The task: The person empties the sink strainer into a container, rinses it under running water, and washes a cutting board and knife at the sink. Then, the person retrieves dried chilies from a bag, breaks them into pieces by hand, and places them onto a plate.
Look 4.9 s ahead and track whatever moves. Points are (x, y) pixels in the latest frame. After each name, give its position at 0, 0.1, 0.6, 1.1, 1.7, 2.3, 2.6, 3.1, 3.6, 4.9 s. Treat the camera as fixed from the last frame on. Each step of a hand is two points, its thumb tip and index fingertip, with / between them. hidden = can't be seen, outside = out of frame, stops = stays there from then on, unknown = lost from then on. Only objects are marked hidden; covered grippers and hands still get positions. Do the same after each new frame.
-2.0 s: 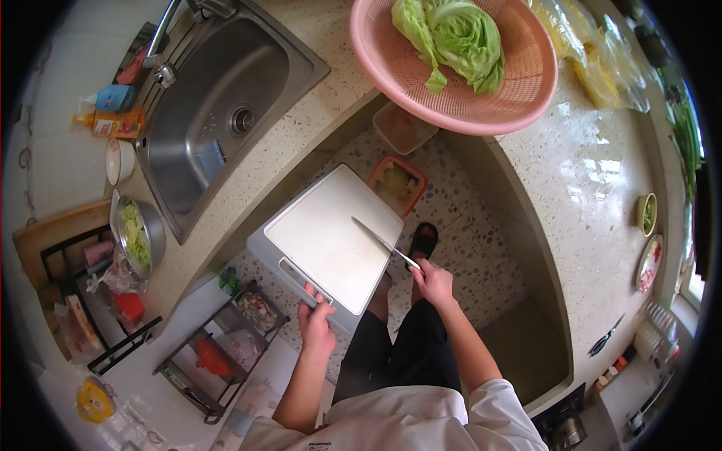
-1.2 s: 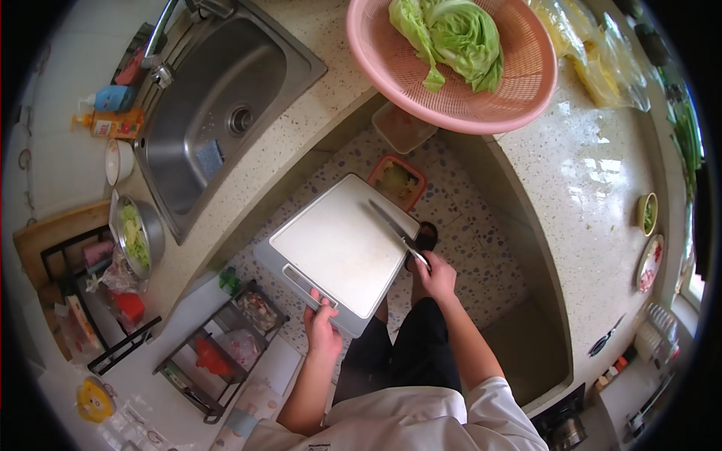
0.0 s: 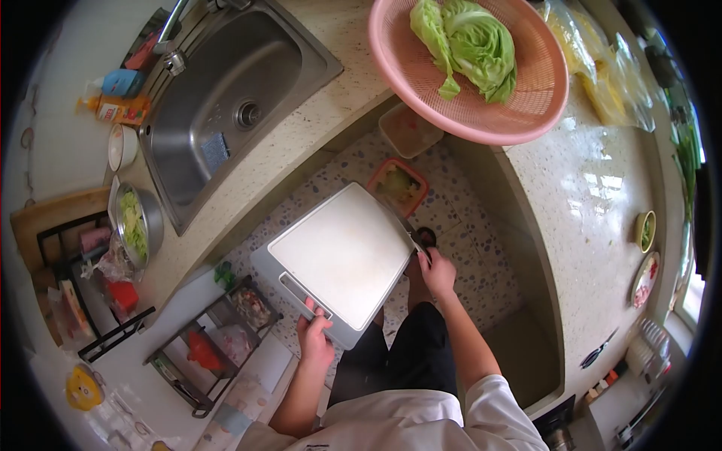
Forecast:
white cutting board with gray rim: (337, 258) (338, 258) (344, 262) (333, 262) (337, 258) (307, 299) (255, 258) (221, 181) (230, 172) (199, 160)
kitchen knife with black handle: (406, 228) (405, 238) (361, 219) (400, 212) (377, 250) (420, 267) (371, 248) (236, 145) (237, 139) (177, 98)
left hand: (328, 322)/(318, 293) (329, 319)/(319, 291) (333, 325)/(324, 295) (326, 327)/(316, 297) (329, 316)/(320, 285) (262, 381)/(259, 343) (217, 366)/(218, 328) (183, 251)/(193, 232) (189, 233)/(199, 258) (166, 111)/(186, 111)
right hand: (420, 256)/(427, 255) (414, 260)/(420, 258) (382, 245)/(389, 242) (409, 242)/(415, 243) (398, 283)/(406, 279) (440, 311)/(451, 304) (412, 314)/(427, 299) (262, 202)/(276, 183) (249, 185)/(263, 169) (207, 22)/(216, 1)

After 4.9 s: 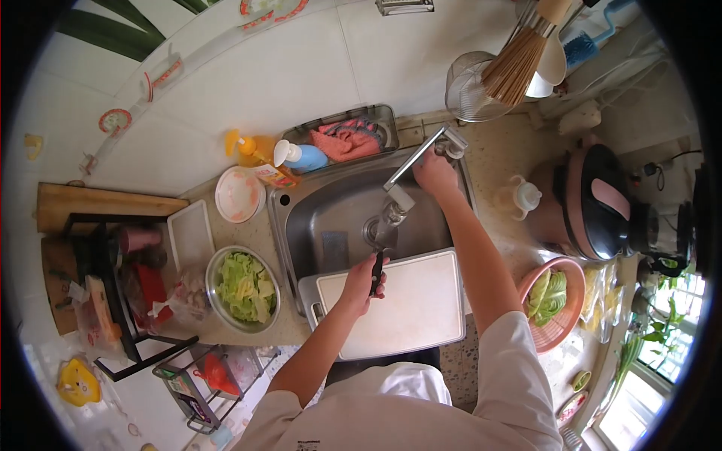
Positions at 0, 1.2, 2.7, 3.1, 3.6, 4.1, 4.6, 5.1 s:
kitchen knife with black handle: (382, 245) (350, 258) (378, 234) (380, 237) (334, 254) (339, 255) (377, 248) (403, 244)
left hand: (373, 255)/(387, 262) (326, 289)/(338, 291) (371, 254)/(367, 255) (369, 262)/(360, 249) (314, 283)/(333, 289) (320, 279)/(341, 288) (362, 275)/(377, 300) (327, 331)/(312, 323)
right hand: (420, 167)/(432, 141) (440, 264)/(446, 248) (409, 225)/(412, 213) (400, 223)/(408, 211) (405, 224)/(406, 222) (414, 240)/(410, 233) (372, 279)/(367, 288) (400, 279)/(402, 284)

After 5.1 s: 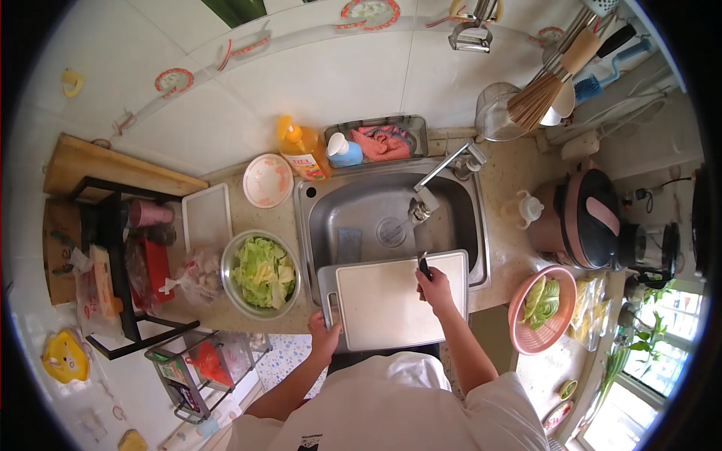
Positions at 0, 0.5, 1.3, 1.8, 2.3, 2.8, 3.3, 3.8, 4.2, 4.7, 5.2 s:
white cutting board with gray rim: (395, 302) (396, 304) (369, 251) (374, 247) (379, 246) (379, 247) (378, 247) (378, 247) (378, 247) (375, 250) (356, 263)
kitchen knife with black handle: (422, 241) (448, 258) (426, 258) (415, 249) (399, 252) (412, 254) (397, 261) (399, 261) (397, 266) (406, 270) (427, 253)
left hand: (339, 321)/(324, 313) (335, 313)/(337, 314) (360, 276)/(348, 256) (380, 271)/(367, 253) (381, 257)/(370, 253) (374, 251)/(370, 252) (372, 251)/(367, 251) (370, 252)/(360, 250) (373, 253)/(362, 249) (361, 266)/(352, 250) (338, 292)/(334, 272)
right hand: (417, 273)/(417, 278) (441, 292)/(442, 296) (441, 290)/(446, 280) (421, 276)/(430, 263) (419, 294)/(425, 276) (421, 292)/(426, 272) (417, 304)/(420, 283) (425, 307)/(425, 288) (427, 306)/(425, 288) (427, 306)/(430, 288) (435, 284)/(436, 267)

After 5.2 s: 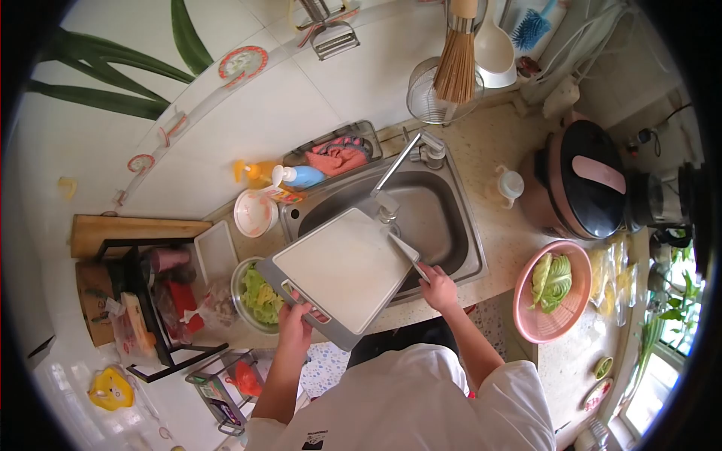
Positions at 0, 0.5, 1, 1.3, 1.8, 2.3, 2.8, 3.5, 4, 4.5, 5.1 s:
white cutting board with gray rim: (338, 274) (329, 276) (329, 276) (331, 282) (328, 287) (321, 295) (315, 310) (305, 327) (298, 336) (341, 334) (498, 426)
kitchen knife with black handle: (408, 253) (407, 249) (408, 246) (399, 236) (393, 218) (398, 195) (398, 172) (395, 279) (398, 283) (438, 322) (527, 423)
left hand: (309, 305)/(308, 287) (303, 312)/(299, 293) (304, 314)/(299, 295) (304, 316)/(300, 299) (302, 321)/(301, 304) (301, 327)/(296, 309) (287, 346)/(284, 324) (278, 348)/(282, 322) (269, 351)/(271, 330) (271, 354)/(283, 322) (425, 428)/(451, 397)
right hand: (422, 282)/(420, 265) (431, 280)/(426, 263) (434, 276)/(428, 259) (430, 265)/(417, 249) (417, 240)/(416, 240) (421, 197)/(418, 193) (421, 183)/(420, 175) (418, 299)/(421, 291) (415, 301)/(422, 290) (445, 354)/(448, 344) (504, 441)/(507, 437)

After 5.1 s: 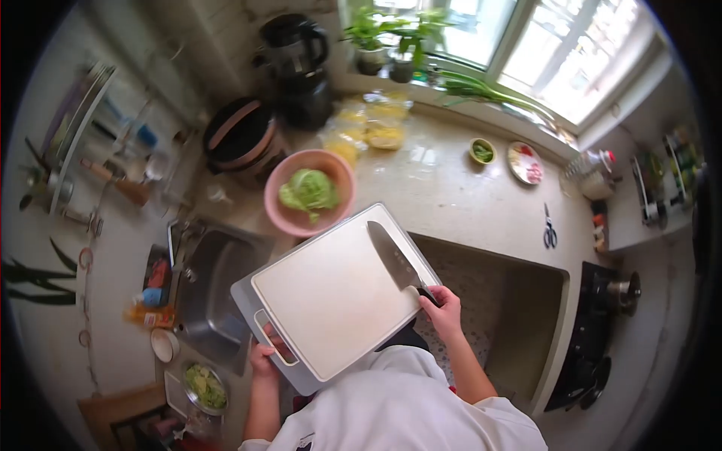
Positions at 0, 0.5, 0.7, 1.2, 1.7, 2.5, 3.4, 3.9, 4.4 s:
white cutting board with gray rim: (336, 294) (476, 246) (485, 225) (494, 211) (502, 207) (498, 202) hidden hidden hidden
kitchen knife with black handle: (398, 263) (521, 239) (524, 229) (525, 225) (529, 218) (534, 208) hidden hidden hidden
left hand: (268, 349)/(280, 317) (410, 264)/(422, 243) (434, 229)/(439, 216) (457, 198)/(456, 197) (461, 198)/(446, 193) (412, 243)/(404, 237) (277, 431)/(271, 423) outside outside
right hand: (422, 297)/(425, 292) (522, 276)/(526, 274) (526, 262)/(528, 262) (525, 250)/(529, 253) (527, 246)/(532, 247) (501, 211)/(505, 199) (284, 365)/(270, 359) (214, 419)/(200, 420) outside

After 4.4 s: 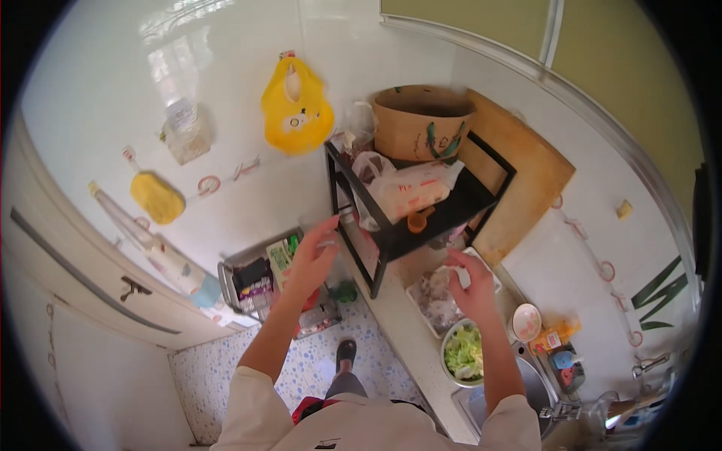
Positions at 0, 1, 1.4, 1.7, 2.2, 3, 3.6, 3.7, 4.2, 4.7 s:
clear plastic bag of dried chilies: (353, 135) (363, 129) (356, 137) (357, 143) (358, 144) (363, 142) stops
left hand: (333, 247)/(336, 221) (355, 130)/(356, 127) (344, 146)/(345, 144) (340, 146)/(342, 143) (341, 144)/(342, 142) (349, 137)/(351, 126) (354, 138)/(352, 129) (354, 137)/(352, 128) (352, 134)/(350, 125) (347, 128)/(346, 125)
right hand: (454, 273)/(452, 253) (373, 126)/(366, 122) (356, 136)/(353, 133) (361, 145)/(362, 147) (358, 144)/(360, 146) (362, 135)/(364, 134) (362, 149)/(366, 148) (362, 148)/(365, 147) (358, 144)/(360, 143) (360, 144)/(361, 142)

